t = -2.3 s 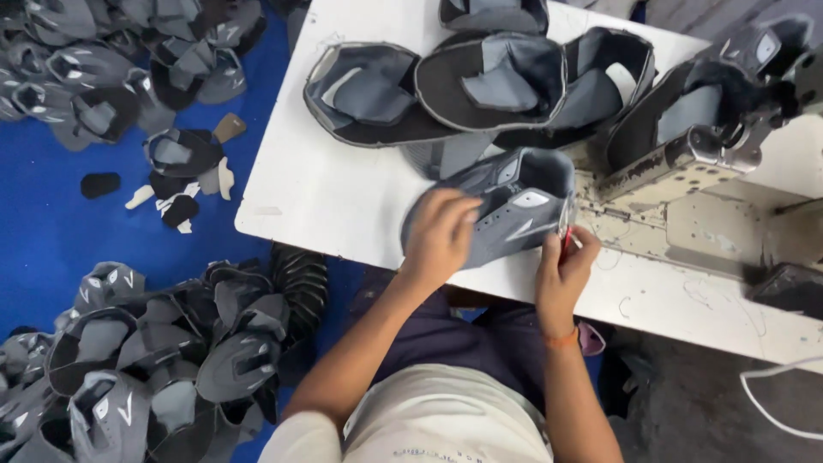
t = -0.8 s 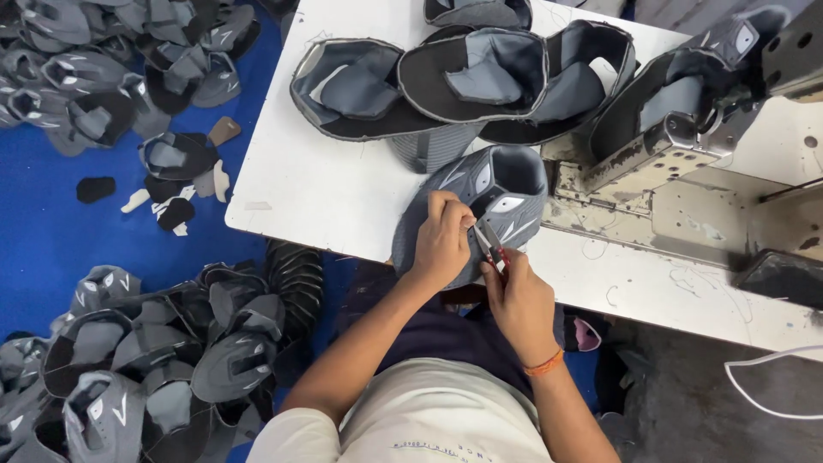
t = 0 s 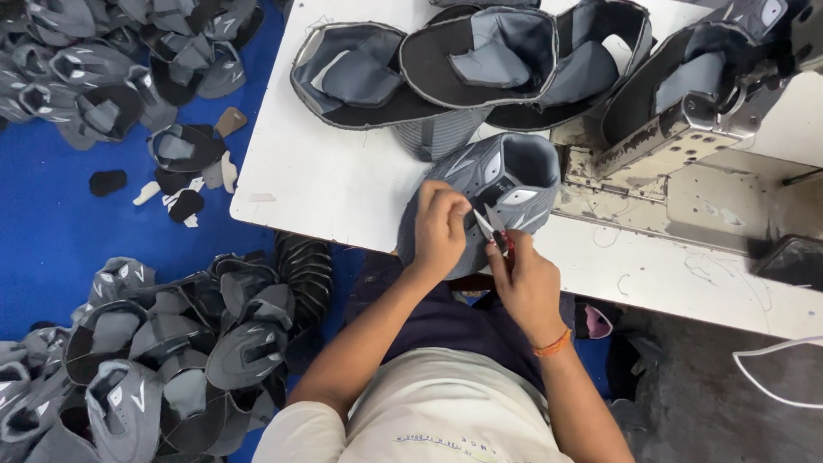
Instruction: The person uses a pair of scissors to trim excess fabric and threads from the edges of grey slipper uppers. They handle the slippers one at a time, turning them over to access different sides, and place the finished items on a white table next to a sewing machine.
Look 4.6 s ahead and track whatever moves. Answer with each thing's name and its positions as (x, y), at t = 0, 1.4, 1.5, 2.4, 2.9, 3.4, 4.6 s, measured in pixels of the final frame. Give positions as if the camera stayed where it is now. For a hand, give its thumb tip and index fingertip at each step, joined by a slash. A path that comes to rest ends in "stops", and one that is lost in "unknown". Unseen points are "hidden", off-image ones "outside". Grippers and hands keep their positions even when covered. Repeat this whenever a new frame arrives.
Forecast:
red-handled thread snips: (494, 233) (602, 244) (573, 252) (487, 246) (484, 245) (479, 238) (470, 241)
left hand: (466, 201)/(463, 204) (476, 268)/(493, 253) (483, 283)/(493, 265) (467, 225)/(460, 227) (467, 230)/(459, 232) (447, 230)/(442, 219) (362, 159)/(352, 139)
right hand: (495, 247)/(508, 239) (577, 237)/(577, 225) (561, 243)/(561, 231) (484, 260)/(506, 256) (485, 255)/(503, 255) (474, 242)/(495, 231) (471, 253)/(488, 246)

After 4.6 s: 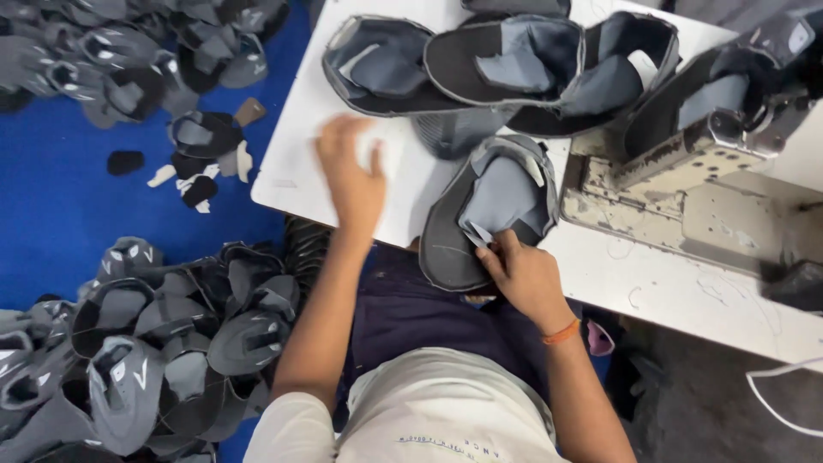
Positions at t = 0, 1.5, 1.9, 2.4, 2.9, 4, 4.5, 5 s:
red-handled thread snips: (481, 238) (497, 227) (489, 223) (488, 228) (490, 219) stops
grey slipper upper: (490, 213) (531, 255) (528, 256) (524, 256) (522, 255) (515, 248) stops
left hand: (380, 148)/(371, 126) (477, 190)/(469, 200) (480, 209)/(468, 216) (473, 202)/(464, 210) (476, 213)/(466, 219) (437, 175)/(434, 179) (466, 195)/(462, 201) (469, 198)/(464, 199)
right hand: (482, 250)/(498, 244) (492, 238)/(513, 230) (490, 236)/(502, 235) (482, 240)/(498, 237) (485, 230)/(499, 237) (482, 230)/(496, 229) (488, 224)/(508, 219) (487, 227)/(505, 223)

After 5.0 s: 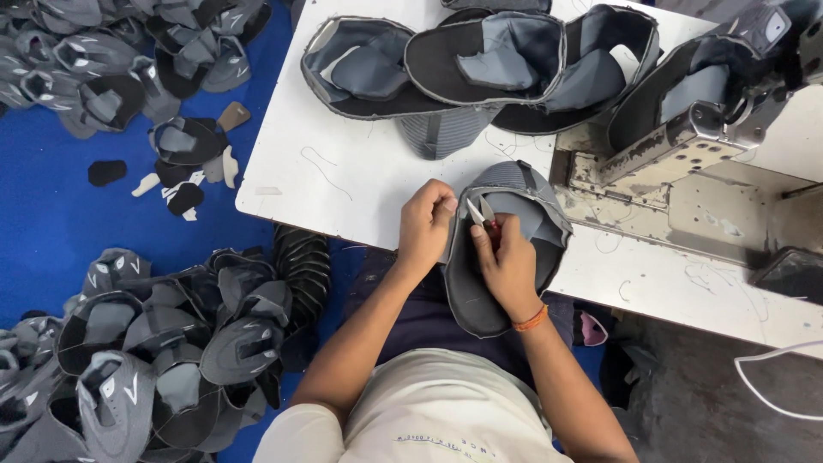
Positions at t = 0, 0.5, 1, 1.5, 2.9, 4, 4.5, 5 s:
red-handled thread snips: (482, 216) (467, 209) hidden hidden (537, 241) (530, 242) (528, 245) (521, 250)
grey slipper upper: (505, 247) (508, 251) (505, 247) (514, 261) (542, 258) (534, 261) (533, 265) (520, 271)
left hand: (456, 200)/(451, 201) (448, 213)/(448, 215) (512, 206)/(512, 179) (486, 224)/(487, 225) (487, 230)/(493, 235) (488, 232)/(492, 236) (489, 271)/(476, 251) (453, 223)/(418, 233)
right hand: (475, 228)/(493, 224) (464, 223)/(482, 221) (454, 253)/(465, 250) (455, 263)/(472, 245) (524, 250)/(531, 254) (507, 244)/(513, 245) (503, 253)/(508, 244) (498, 260)/(500, 252)

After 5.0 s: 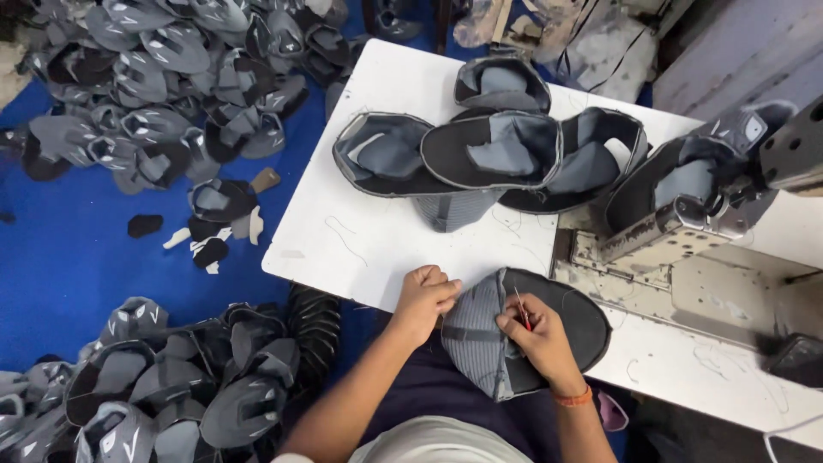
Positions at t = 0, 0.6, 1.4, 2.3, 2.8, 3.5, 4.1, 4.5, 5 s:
red-handled thread snips: (523, 311) (545, 313) (523, 317) (482, 326) (512, 318) (554, 306) (574, 366) (591, 341) (492, 320)
grey slipper upper: (522, 332) (487, 267) (486, 256) (499, 285) (501, 290) (495, 295) (504, 387) (468, 314) (476, 321)
left hand: (458, 282)/(425, 290) (456, 300)/(448, 302) (467, 307)/(465, 302) (446, 293)/(447, 295) (440, 300)/(447, 304) (434, 303)/(437, 308) (489, 332)/(482, 289) (466, 287)/(457, 292) (456, 296)/(455, 292)
right hand: (501, 320)/(503, 312) (510, 313)/(517, 295) (490, 317)/(498, 315) (468, 340)/(500, 325) (500, 334)/(518, 328) (552, 322)/(541, 311) (541, 363)/(543, 354) (564, 321)/(570, 327) (483, 335)/(511, 315)

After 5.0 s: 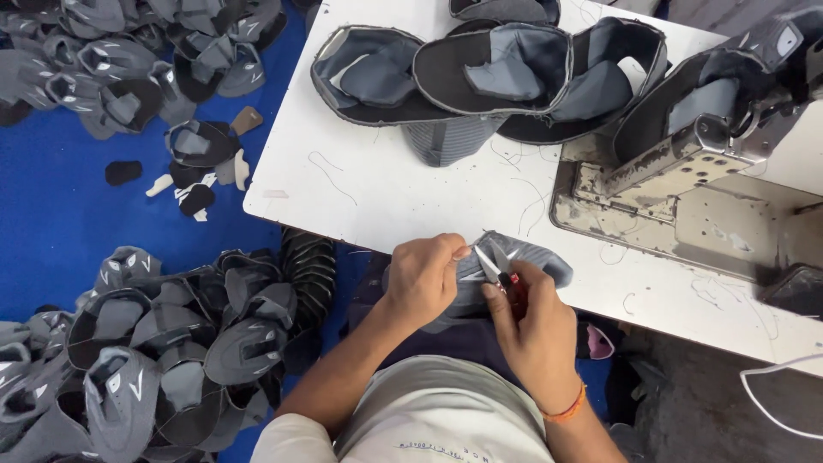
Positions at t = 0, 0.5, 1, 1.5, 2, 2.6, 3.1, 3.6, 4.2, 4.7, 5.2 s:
red-handled thread snips: (499, 271) (496, 271) (529, 273) (611, 254) (601, 259) (598, 270) (614, 291) (576, 265) (563, 258) (568, 253) (560, 258)
grey slipper upper: (482, 273) (488, 272) (473, 283) (507, 241) (507, 246) (510, 252) (532, 250) (516, 246) (491, 254) (492, 257) (484, 260)
left hand: (461, 247)/(460, 243) (467, 261)/(470, 272) (458, 225)/(458, 230) (337, 192)/(336, 200) (476, 255)/(446, 200) (448, 236)/(450, 211) (470, 288)/(479, 279) (481, 264)/(484, 236) (458, 219)/(460, 201) (428, 289)/(459, 294) (486, 197)/(491, 185)
right hand: (489, 287)/(519, 266) (496, 287)/(509, 278) (505, 280)/(537, 261) (579, 253)/(602, 253) (571, 258)/(591, 260) (566, 268)/(591, 269) (602, 272)/(616, 273) (549, 262)/(583, 254) (546, 243)/(563, 244) (549, 241)/(558, 246) (542, 247)/(557, 254)

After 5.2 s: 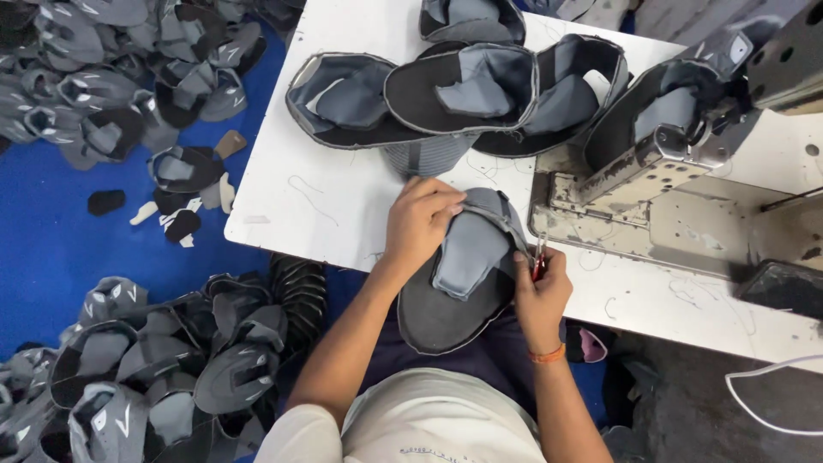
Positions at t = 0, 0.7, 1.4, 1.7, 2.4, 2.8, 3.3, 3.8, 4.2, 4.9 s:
red-handled thread snips: (539, 261) (528, 279) (499, 257) (503, 258) (537, 265) (554, 268) (547, 274) (538, 265) (521, 242) (499, 222)
grey slipper upper: (463, 268) (462, 280) (474, 276) (476, 276) (288, 33) hidden hidden hidden hidden hidden
grey slipper upper: (348, 100) (348, 100) (348, 100) (348, 100) (348, 100) (350, 103) (362, 186) (418, 233) (420, 231) (388, 263)
grey slipper upper: (460, 89) (460, 89) (460, 89) (460, 89) (460, 89) (460, 89) (441, 114) (378, 127) stops
left hand: (461, 206)/(464, 194) (418, 196)/(414, 202) (431, 249)/(420, 254) (320, 219)/(296, 196) (252, 77)/(248, 64) (398, 167)/(391, 125) (267, 175)/(286, 158) (370, 276)/(388, 288) (403, 335)/(387, 355) (404, 277)/(387, 263)
right hand: (521, 252)/(535, 258) (525, 262)/(534, 257) (480, 253)/(486, 253) (486, 252)/(491, 253) (570, 271)/(568, 274) (537, 265)/(534, 265) (532, 269)/(531, 267) (517, 262)/(517, 260) (506, 247)/(497, 248) (482, 221)/(485, 212)

